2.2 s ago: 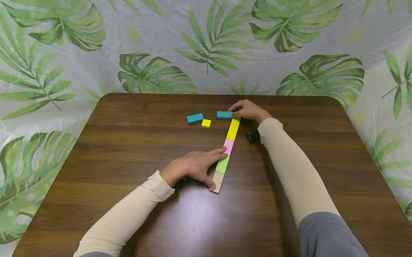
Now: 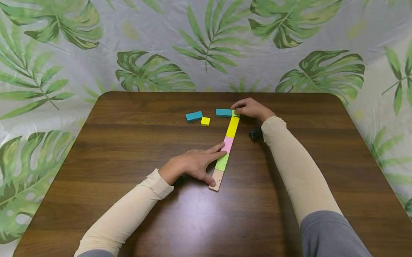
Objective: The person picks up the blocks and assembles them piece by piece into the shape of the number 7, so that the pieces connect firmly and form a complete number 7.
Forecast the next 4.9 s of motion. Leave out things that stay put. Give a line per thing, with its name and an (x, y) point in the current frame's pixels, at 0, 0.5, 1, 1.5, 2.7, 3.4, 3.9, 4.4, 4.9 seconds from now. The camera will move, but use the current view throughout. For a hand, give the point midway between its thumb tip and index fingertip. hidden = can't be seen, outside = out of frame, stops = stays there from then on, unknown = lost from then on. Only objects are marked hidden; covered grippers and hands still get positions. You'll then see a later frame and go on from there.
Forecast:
left hand: (225, 167) (218, 153) (198, 149) (195, 139) (193, 131) (194, 116) stops

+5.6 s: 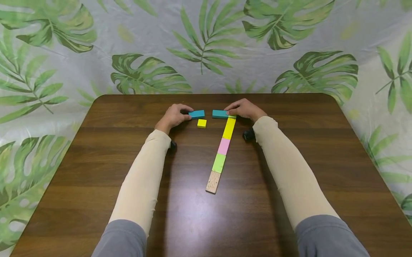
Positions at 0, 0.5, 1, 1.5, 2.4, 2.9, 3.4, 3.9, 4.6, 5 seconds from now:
left hand: (195, 114) (199, 113) (203, 113) (203, 113) (202, 112) (202, 113) (202, 113) (206, 128) (205, 130) (202, 131)

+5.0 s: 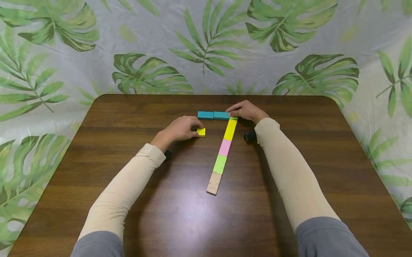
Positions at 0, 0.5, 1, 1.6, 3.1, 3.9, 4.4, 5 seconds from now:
small yellow square block: (201, 132) (194, 132) (191, 129) (186, 124) (192, 115) stops
left hand: (203, 132) (196, 131) (193, 129) (187, 122) (194, 113) stops

